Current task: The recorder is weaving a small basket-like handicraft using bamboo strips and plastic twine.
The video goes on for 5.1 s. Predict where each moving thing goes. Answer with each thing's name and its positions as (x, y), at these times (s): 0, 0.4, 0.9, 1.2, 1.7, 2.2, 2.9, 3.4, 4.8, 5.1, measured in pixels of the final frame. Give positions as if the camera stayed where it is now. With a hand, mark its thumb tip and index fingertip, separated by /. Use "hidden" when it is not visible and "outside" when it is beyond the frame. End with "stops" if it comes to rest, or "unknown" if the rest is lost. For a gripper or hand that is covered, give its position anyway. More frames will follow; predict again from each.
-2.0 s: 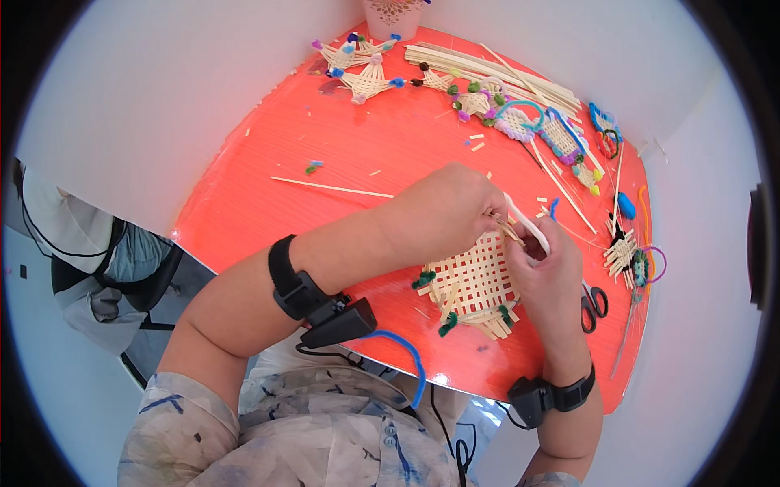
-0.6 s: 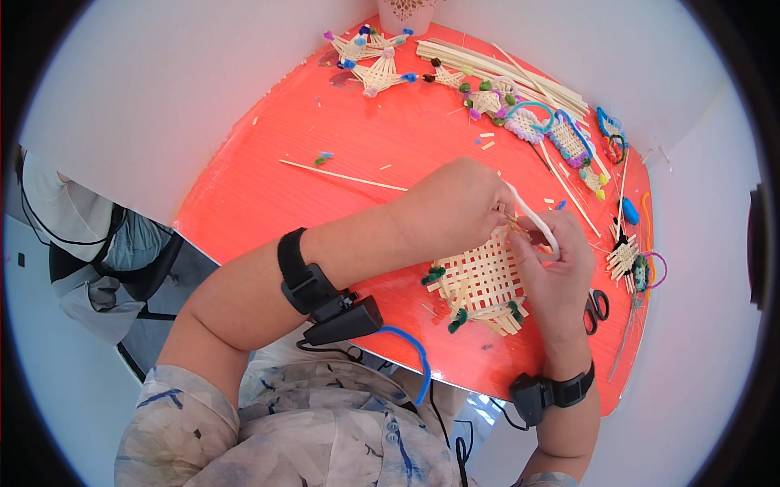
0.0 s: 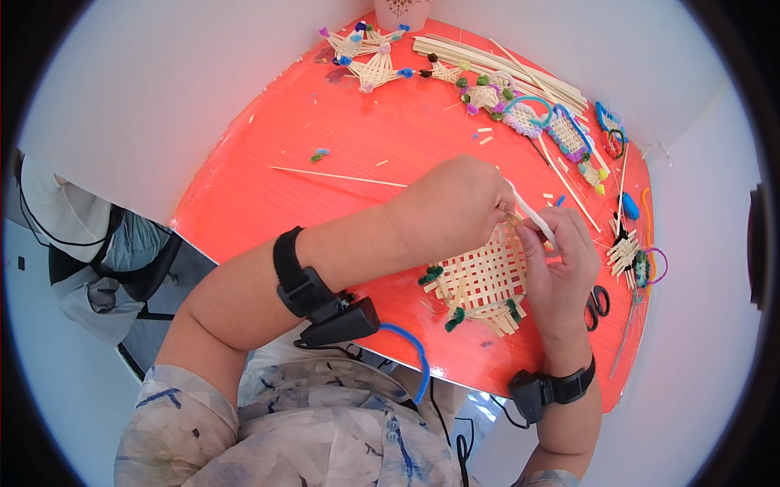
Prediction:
white pipe cleaner: (533, 215) (541, 217) (547, 219) (550, 217) (553, 217) (551, 218) (549, 216) stops
right hand: (524, 231)/(534, 226) (515, 232)/(523, 224) (510, 236)/(514, 227) (510, 240)/(513, 230) (510, 234)/(514, 213) (509, 234)/(515, 222) (510, 238)/(515, 231) (516, 230)/(519, 229) (510, 241)/(515, 228) (511, 241)/(517, 228)

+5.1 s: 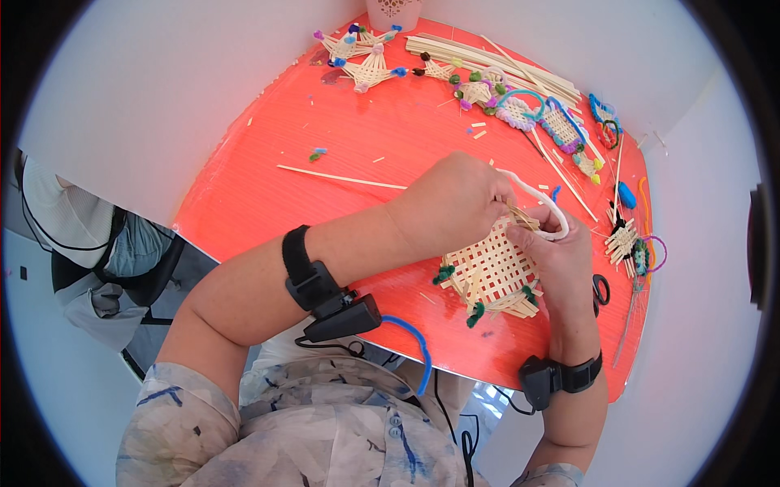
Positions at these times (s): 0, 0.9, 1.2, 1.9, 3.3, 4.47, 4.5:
woven bamboo basket: (492, 265) (489, 255) (487, 260) (491, 250) stops
white pipe cleaner: (548, 202) (536, 192) (538, 198) (538, 182) (536, 197) stops
left hand: (500, 210)/(504, 203) (491, 199)/(492, 196) (493, 202)/(496, 198) (492, 192)/(491, 189) (503, 203)/(502, 192) stops
right hand: (509, 232)/(514, 219) (513, 216)/(522, 201) (521, 217)/(529, 219) (526, 207)/(531, 191) (510, 227)/(511, 206) (512, 220)/(512, 212) (512, 219)/(512, 213)

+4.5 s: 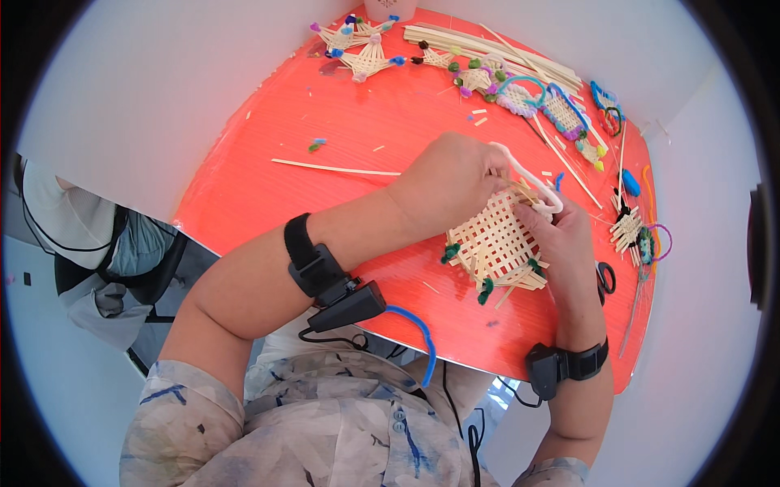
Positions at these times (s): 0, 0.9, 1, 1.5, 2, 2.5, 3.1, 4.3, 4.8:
white pipe cleaner: (536, 183) (523, 181) (524, 182) (523, 181) (519, 183) (520, 182) (517, 182) (512, 183) (524, 184)
long bamboo strip: (385, 174) (371, 185) (373, 184) (378, 175) (378, 181) (378, 182) (375, 187) (363, 188) (363, 192)
left hand: (502, 185)/(502, 178) (485, 190)/(486, 180) (484, 192)/(486, 180) (480, 191)/(479, 186) (480, 193)/(482, 188) (480, 195)/(482, 190) (481, 197)/(483, 190) (486, 200)/(486, 192) (487, 201)/(487, 194)
right hand: (515, 206)/(515, 200) (514, 217)/(523, 214) (514, 219)/(523, 214) (513, 208)/(520, 202) (514, 203)/(517, 197) (516, 203)/(516, 192) (515, 201)/(521, 192) (510, 196)/(515, 191) (516, 207)/(525, 195)

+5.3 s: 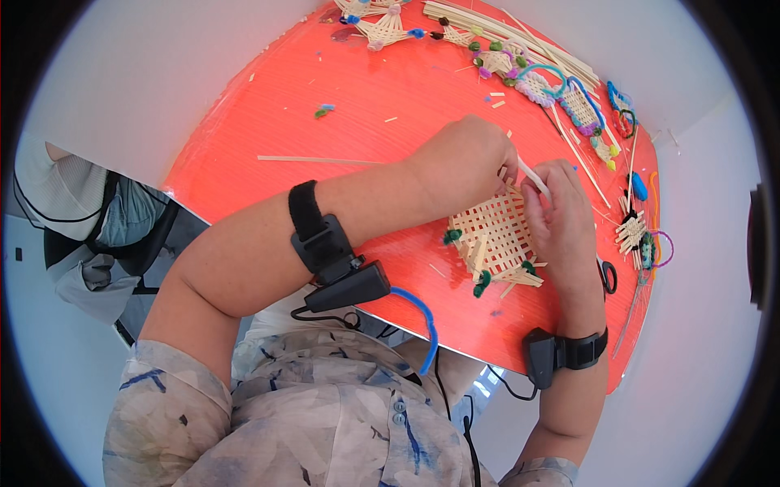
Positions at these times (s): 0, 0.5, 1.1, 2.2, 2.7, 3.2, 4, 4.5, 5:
white pipe cleaner: (533, 175) (537, 174) (543, 178) (538, 177) (537, 176) (544, 163) (521, 173) (506, 189) (505, 182)
long bamboo strip: (372, 162) (377, 160) (366, 172) (368, 167) (371, 166) (381, 159) (377, 159) (400, 135) (394, 144)
left hand: (500, 186)/(499, 177) (493, 182)/(497, 184) (505, 182)/(505, 180) (497, 182)/(498, 180) (494, 181)/(496, 180) (514, 167)/(519, 157) (506, 175)/(505, 166) (505, 174)/(524, 164) (498, 171)/(503, 164)
right hand: (526, 190)/(540, 186) (521, 201)/(536, 183) (521, 204)/(524, 201) (514, 205)/(525, 196) (531, 192)/(542, 192) (521, 207)/(518, 196) (520, 209)/(521, 202) (524, 215)/(529, 201) (518, 212)/(526, 191)

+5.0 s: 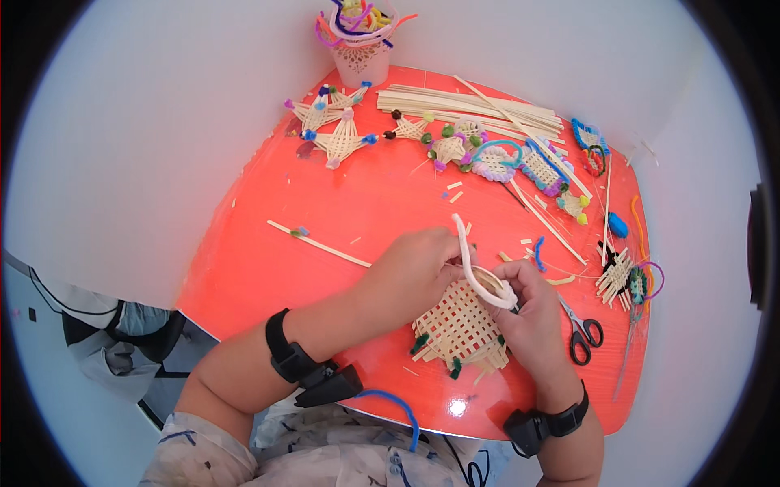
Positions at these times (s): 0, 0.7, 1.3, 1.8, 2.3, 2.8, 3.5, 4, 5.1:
woven bamboo basket: (463, 324) (480, 318) (483, 314) (480, 315) (483, 313) (481, 312) (480, 314) (473, 317) (477, 319)
white pipe cleaner: (469, 274) (504, 245) (509, 246) (519, 240) (522, 230) (522, 230) (527, 233) (513, 246) (503, 251)
long bamboo strip: (361, 262) (357, 264) (357, 260) (361, 260) (370, 248) stops
left hand: (458, 267)/(463, 259) (470, 265)/(472, 254) (476, 264)/(476, 255) (471, 262)/(471, 252) (474, 266)/(475, 255) (476, 265)/(472, 255) (475, 264)/(479, 238) (476, 268)/(481, 242) (480, 272)/(482, 261)
right hand: (485, 299)/(490, 278) (493, 283)/(499, 272) (498, 279)/(503, 271) (501, 272)/(505, 259) (508, 271)/(507, 262) (509, 269)/(508, 259) (502, 273)/(502, 262) (495, 277)/(492, 273) (496, 277)/(495, 273)

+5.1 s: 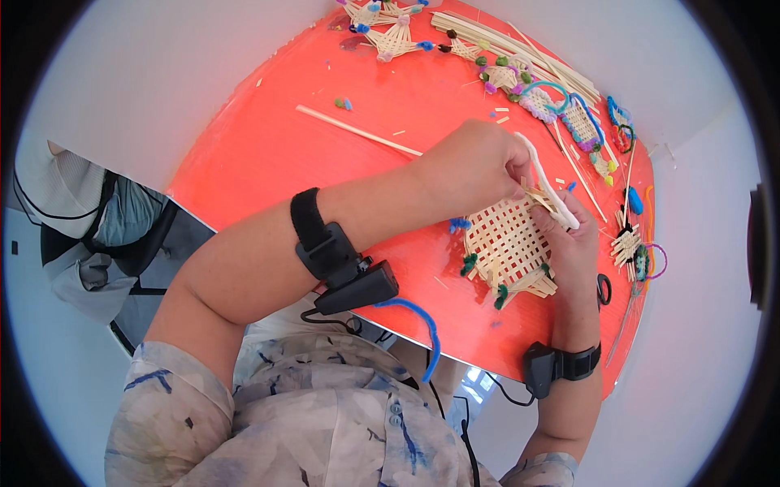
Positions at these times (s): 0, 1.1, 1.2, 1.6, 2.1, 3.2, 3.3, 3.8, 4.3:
woven bamboo basket: (508, 245) (508, 245) (507, 249) (507, 247) (506, 246) (505, 242) (505, 241) (500, 239) (498, 233)
white pipe cleaner: (544, 183) (550, 176) (553, 178) (559, 177) (559, 175) (548, 160) (559, 160) (560, 175) (546, 166)
long bamboo strip: (408, 150) (409, 145) (410, 147) (415, 148) (416, 147) (414, 145) (412, 143) (411, 130) (406, 134)
left hand: (524, 195)/(526, 186) (511, 185)/(503, 182) (512, 186)/(503, 183) (513, 193)/(507, 187) (519, 194)/(510, 186) (510, 196)/(502, 189) (509, 195)/(500, 188) (515, 189)/(508, 182) (505, 187)/(495, 180)
right hand: (533, 206)/(531, 203) (533, 197)/(532, 189) (535, 199)/(534, 193) (538, 201)/(537, 204) (537, 200)/(537, 198) (553, 199)/(557, 195) (558, 199)/(557, 197) (567, 276)/(578, 244) (582, 290)/(594, 267)

